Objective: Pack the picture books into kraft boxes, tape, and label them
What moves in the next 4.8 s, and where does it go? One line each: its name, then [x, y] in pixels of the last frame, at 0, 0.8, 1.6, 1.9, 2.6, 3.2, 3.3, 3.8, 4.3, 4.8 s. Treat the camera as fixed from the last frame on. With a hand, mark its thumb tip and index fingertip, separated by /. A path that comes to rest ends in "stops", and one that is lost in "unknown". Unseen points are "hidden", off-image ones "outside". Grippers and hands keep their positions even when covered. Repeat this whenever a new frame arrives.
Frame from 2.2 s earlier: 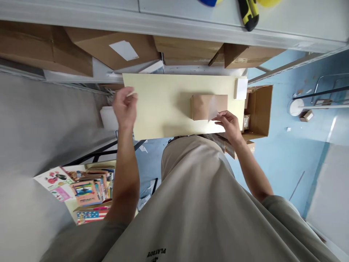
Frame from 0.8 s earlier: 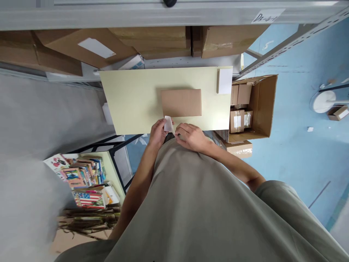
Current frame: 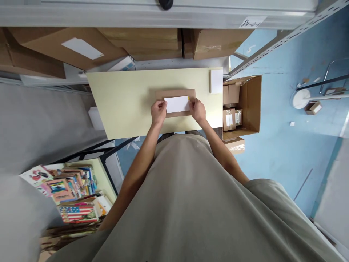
small kraft box: [176, 101] [176, 101] [176, 101] [176, 101] [176, 105] [179, 105] [180, 109] [178, 120] [191, 114] [225, 118]
left hand: [168, 99]/[166, 103] [166, 100]/[165, 103] [166, 106]/[167, 103] [164, 110]/[164, 103] [165, 114]/[160, 103] [158, 123]/[155, 109] [157, 120]/[154, 107] [163, 119]/[162, 115] [198, 114]/[193, 110] [240, 112]/[240, 107]
right hand: [189, 101]/[189, 105] [190, 103]/[188, 103] [172, 107]/[168, 102] [168, 108]/[165, 101] [182, 117]/[175, 108] [192, 118]/[197, 112] [192, 118]/[197, 113] [189, 127]/[195, 123] [218, 126]/[215, 123] [255, 128]/[248, 128]

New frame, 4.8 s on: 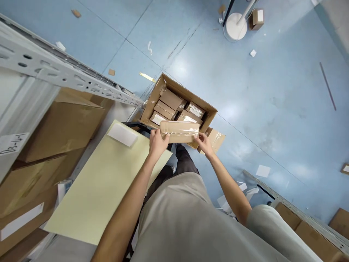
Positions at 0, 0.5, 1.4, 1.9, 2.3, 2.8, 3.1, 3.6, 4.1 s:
small kraft box: [179, 132] [180, 100] stops
left hand: [168, 135]/[165, 131] [167, 113]/[164, 105] [110, 244]/[107, 231] outside outside outside outside outside outside
right hand: [193, 135]/[194, 134] [185, 122]/[185, 122] [109, 210]/[120, 191] outside outside outside outside outside outside

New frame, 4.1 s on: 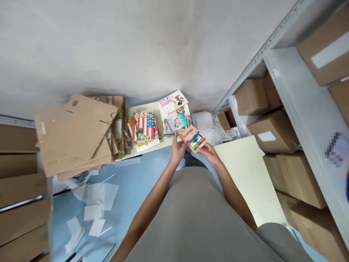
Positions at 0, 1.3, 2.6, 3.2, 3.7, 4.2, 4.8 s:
small pink picture book: [192, 138] [286, 195] [272, 174] [262, 162] [265, 165] [282, 173] [279, 180]
left hand: [189, 139]/[179, 131] [290, 202]/[280, 194] [269, 176]/[259, 172] [256, 159]/[251, 154] [262, 162]/[252, 162] [277, 186]/[273, 179] [274, 177]/[262, 171]
right hand: [196, 148]/[196, 144] [282, 203]/[278, 196] [274, 182]/[266, 177] [270, 167]/[259, 166] [277, 176]/[270, 171] [281, 179]/[268, 174] [294, 192]/[282, 183]

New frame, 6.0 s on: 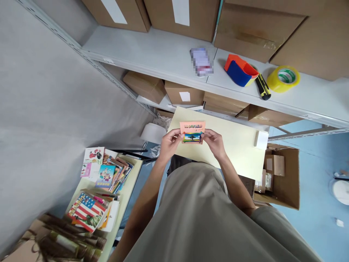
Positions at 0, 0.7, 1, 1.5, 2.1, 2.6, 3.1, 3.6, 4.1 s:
small pink picture book: [192, 132] [192, 133] [193, 131] [191, 135] [196, 129] [196, 135] [185, 122] [184, 119] [184, 119]
left hand: [185, 134]/[184, 132] [182, 134]/[175, 136] [181, 134]/[182, 133] [182, 130]/[180, 138] [194, 135]/[193, 128] [190, 136]/[191, 136] [176, 134]/[177, 129] [161, 143]/[163, 141] [165, 140]/[166, 140]
right hand: [201, 134]/[199, 132] [201, 132]/[199, 129] [204, 130]/[201, 129] [199, 133]/[199, 139] [197, 132]/[198, 133] [196, 139]/[197, 140] [187, 124]/[190, 125] [169, 123]/[170, 124] [167, 127]/[167, 127]

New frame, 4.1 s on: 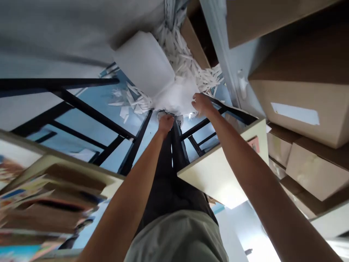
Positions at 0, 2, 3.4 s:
white foam wrap sheet: [177, 97] [176, 110] hidden
left hand: [174, 119]/[175, 117] [156, 112]/[155, 107] unknown

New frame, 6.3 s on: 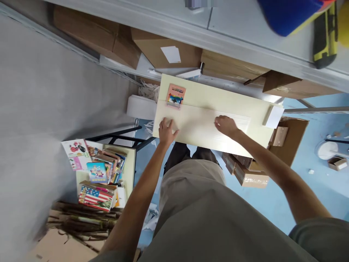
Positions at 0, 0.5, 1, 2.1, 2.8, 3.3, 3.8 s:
small pink picture book: [176, 96] [175, 95] [180, 96] [230, 129] [229, 128] [225, 128] [224, 126]
left hand: [177, 130]/[172, 121] [169, 102]/[169, 97] [177, 101]/[171, 94] [221, 130]/[219, 133] [221, 129]/[219, 133] [218, 131]/[217, 131] [219, 133]/[217, 127]
right hand: [214, 121]/[216, 126] [178, 110]/[181, 111] [178, 109]/[181, 109] [240, 133]/[239, 132] [242, 131]/[241, 132] [229, 129]/[229, 131] unknown

